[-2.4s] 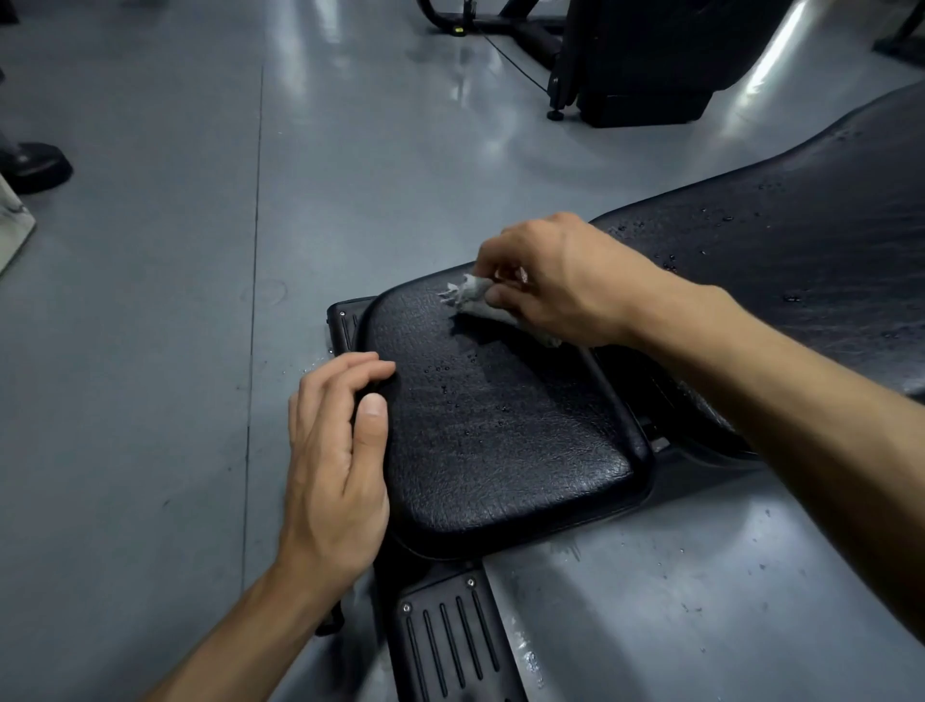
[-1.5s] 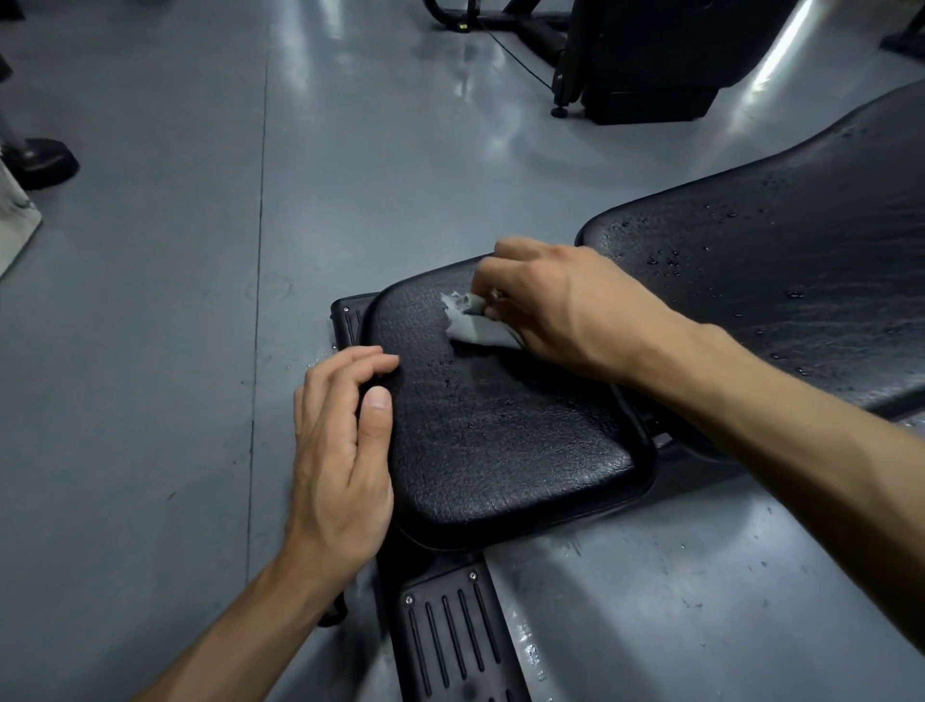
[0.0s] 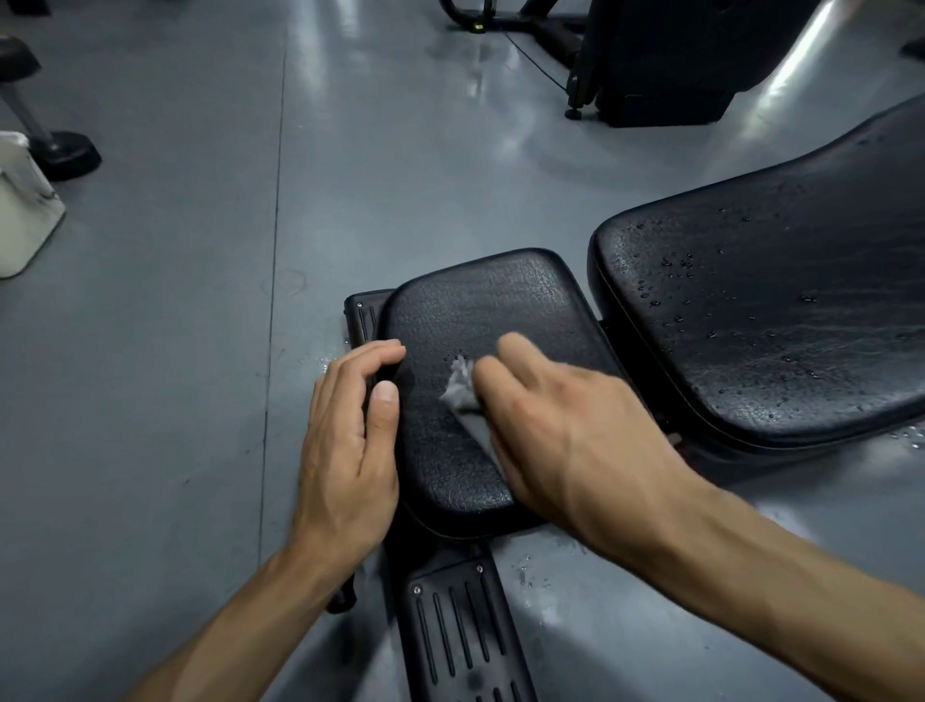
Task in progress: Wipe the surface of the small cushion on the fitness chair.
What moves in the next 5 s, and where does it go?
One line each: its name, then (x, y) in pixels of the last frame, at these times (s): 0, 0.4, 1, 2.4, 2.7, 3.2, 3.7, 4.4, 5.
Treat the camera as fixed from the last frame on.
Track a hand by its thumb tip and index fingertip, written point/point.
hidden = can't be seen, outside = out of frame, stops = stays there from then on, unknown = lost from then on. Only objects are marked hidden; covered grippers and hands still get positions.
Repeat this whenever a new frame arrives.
small gray cleaning cloth: (465, 398) (465, 381) (439, 332) (531, 339) (478, 415) (573, 421) (580, 162) (584, 262) (623, 328)
left hand: (381, 382)/(398, 344) (378, 382)/(395, 343) (361, 375)/(377, 340) (381, 369)/(400, 334) (405, 372)/(429, 358) (597, 430)/(597, 406) (581, 176)/(589, 151) (598, 283)/(571, 288) (644, 339)/(598, 341)
right hand: (468, 414)/(492, 409) (460, 395)/(488, 395) (417, 335)/(454, 321) (509, 330)/(553, 324) (494, 441)/(517, 427) (584, 400)/(599, 397) (741, 343)/(750, 338) (638, 495)/(623, 476) (647, 511)/(616, 503)

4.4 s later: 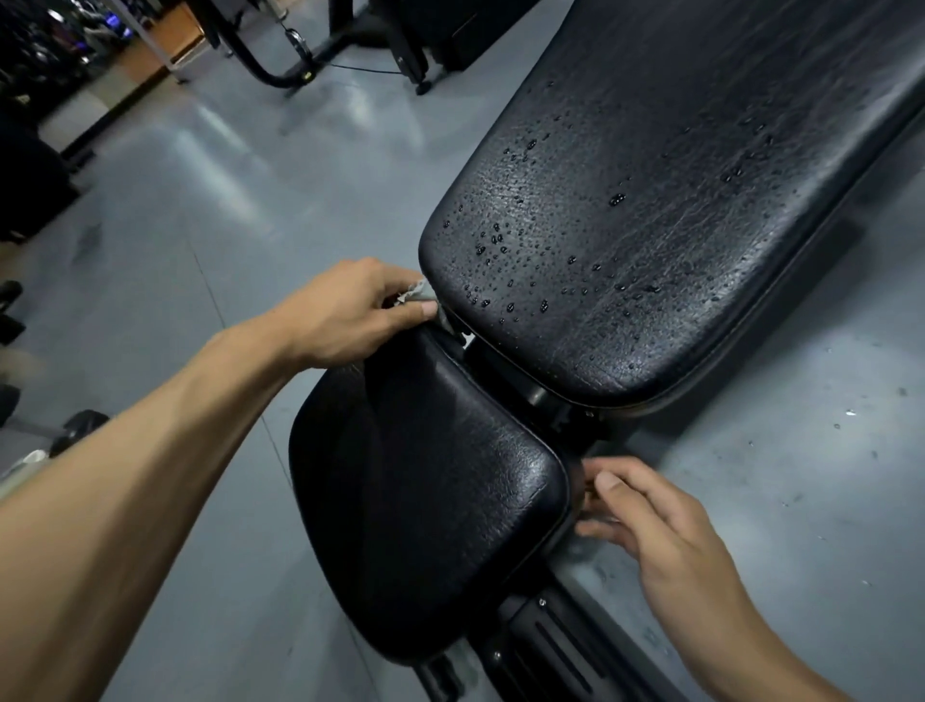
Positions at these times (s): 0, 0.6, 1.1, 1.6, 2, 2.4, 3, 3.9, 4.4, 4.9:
small gray cleaning cloth: (416, 294) (469, 346) (454, 332) (479, 351) (506, 379) (505, 379) (569, 442) (616, 507) (522, 667) outside
left hand: (439, 305)/(427, 321) (484, 352)/(465, 366) (462, 336)/(455, 349) (489, 355)/(511, 352) (524, 388)/(514, 404) (504, 375)/(501, 396) (560, 443)/(569, 439) (589, 540)/(579, 501) (521, 640)/(509, 612) outside
right hand: (599, 480)/(567, 477) (624, 485)/(587, 499) (650, 488)/(611, 506) (654, 496)/(615, 519) (638, 500)/(602, 524) (646, 502)/(608, 524) (639, 498)/(602, 520) (644, 494)/(609, 527) (631, 499)/(597, 529) (610, 534)/(579, 566)

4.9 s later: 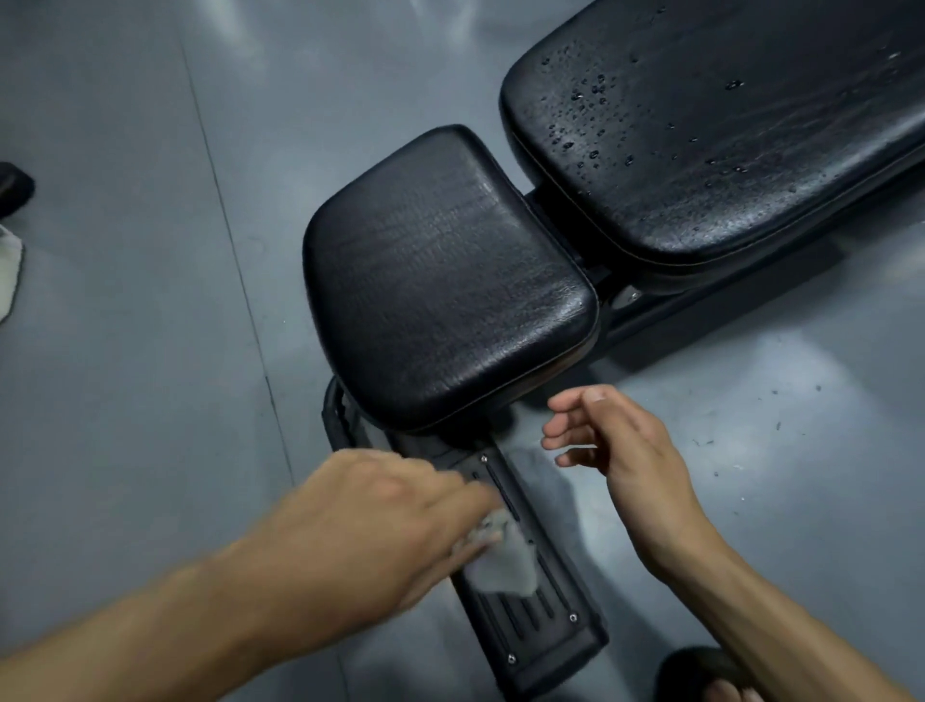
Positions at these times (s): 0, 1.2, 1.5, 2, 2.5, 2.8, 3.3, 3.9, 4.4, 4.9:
small gray cleaning cloth: (500, 553) (413, 461) (393, 443) (317, 370) (297, 282) (298, 276) (299, 209) (282, 252) (282, 221) (312, 184)
left hand: (498, 534)/(479, 528) (386, 445)/(412, 450) (359, 413)/(357, 423) (321, 354)/(320, 362) (297, 289)/(299, 291) (301, 276)/(301, 276) (301, 211)/(300, 211) (296, 250)/(288, 246) (295, 223)/(291, 208) (319, 176)/(327, 183)
right hand: (593, 393)/(556, 411) (291, 277)/(316, 312) (250, 237)/(287, 256) (296, 223)/(293, 211) (303, 219)/(295, 203) (301, 196)/(289, 185) (326, 194)/(299, 177) (323, 204)/(298, 180) (369, 109)/(339, 115) (411, 83)/(384, 98)

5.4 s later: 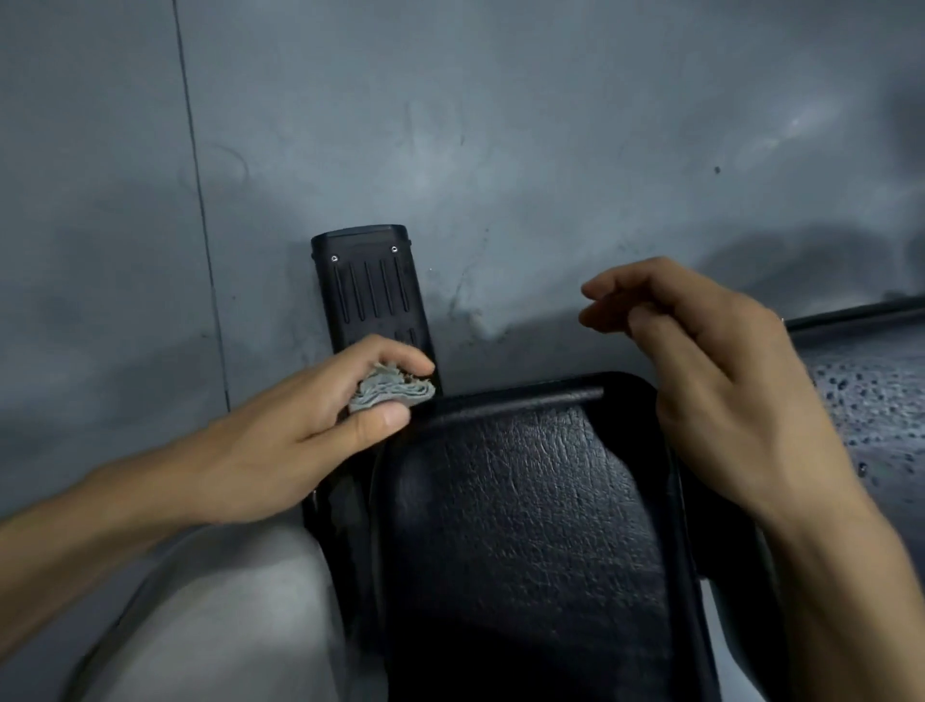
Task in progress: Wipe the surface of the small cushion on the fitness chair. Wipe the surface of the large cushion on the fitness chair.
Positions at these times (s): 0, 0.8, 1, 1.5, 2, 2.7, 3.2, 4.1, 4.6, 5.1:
small gray cleaning cloth: (389, 388) (436, 368) (619, 341) (750, 544) (710, 614) outside (849, 311) (865, 325) (860, 329) (765, 363)
left hand: (406, 413)/(432, 381) (453, 377)/(434, 402) (629, 356)/(594, 374) (789, 508)/(799, 471) (734, 561)/(838, 559) (685, 423)/(697, 396) (683, 422)/(679, 398) (683, 419)/(679, 404) (683, 421)/(679, 406) (679, 419)/(668, 401)
right hand: (654, 315)/(594, 295) (764, 385)/(701, 353) (782, 411)/(725, 376) (879, 579)/(818, 507) (728, 604)/(681, 561) outside (844, 323)/(874, 332) (869, 320)/(902, 323) (869, 322)/(899, 330) (781, 401)/(789, 385)

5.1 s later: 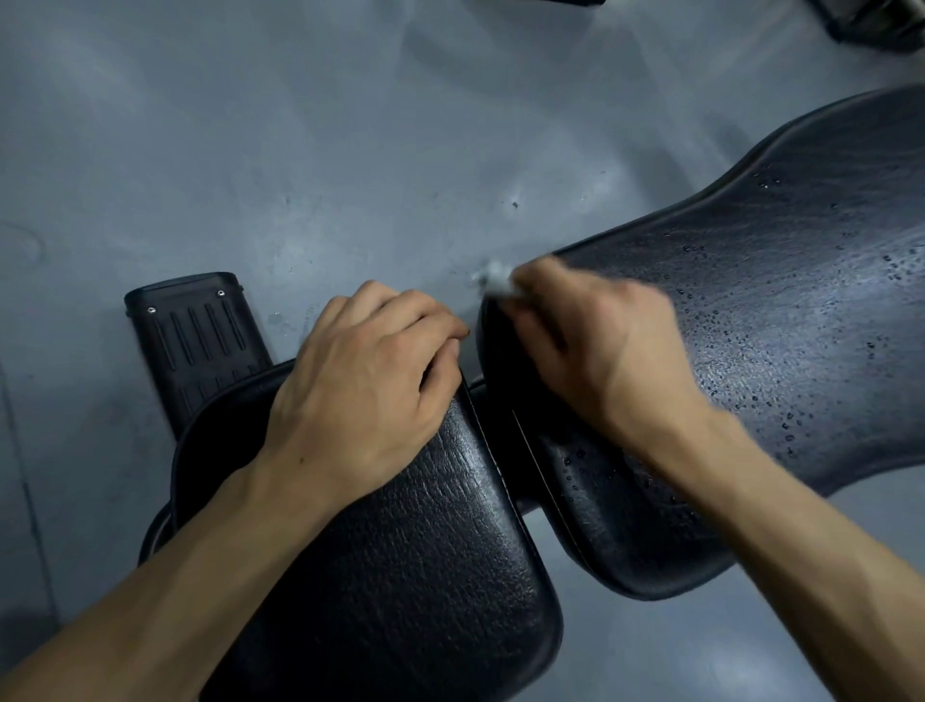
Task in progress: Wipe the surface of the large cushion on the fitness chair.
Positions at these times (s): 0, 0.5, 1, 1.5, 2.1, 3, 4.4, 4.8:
small gray cleaning cloth: (496, 281) (482, 326) (555, 265) (598, 214) (518, 311) (536, 357) (641, 347) (588, 376)
left hand: (448, 340)/(450, 338) (449, 339)/(451, 340) (450, 341)/(461, 337) (455, 346)/(467, 335) (457, 348)/(466, 338) (461, 356)/(477, 338) (470, 357)/(489, 317) (469, 358)/(491, 318)
right hand: (509, 304)/(522, 298) (498, 345)/(508, 332) (559, 272)/(584, 272) (595, 208)/(621, 208) (525, 333)/(531, 299) (558, 381)/(554, 362) (674, 352)/(657, 341) (620, 389)/(613, 374)

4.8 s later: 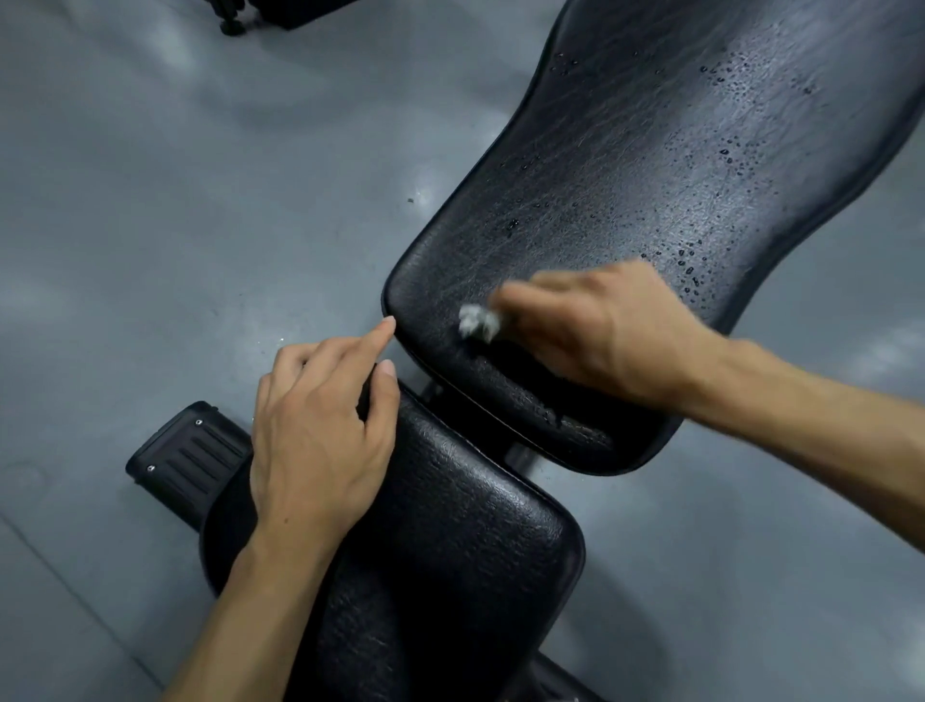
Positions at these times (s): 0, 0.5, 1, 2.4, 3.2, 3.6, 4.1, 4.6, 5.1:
small gray cleaning cloth: (480, 321) (520, 294) (517, 404) (643, 384) (735, 355) (756, 311) (722, 381) (664, 468) (622, 509)
left hand: (382, 362)/(388, 320) (391, 363)/(387, 320) (394, 375)/(388, 333) (392, 373)/(391, 324) (577, 414)/(596, 370) (575, 412)/(594, 372) (573, 410)/(594, 372) (552, 409)/(593, 368) (507, 387)/(552, 344)
right hand: (503, 318)/(504, 307) (555, 295)/(553, 285) (559, 411)/(556, 398) (670, 403)/(666, 381) (721, 374)/(739, 360) (740, 327)/(753, 312) (699, 395)/(731, 383) (651, 471)/(665, 472) (609, 522)/(646, 535)

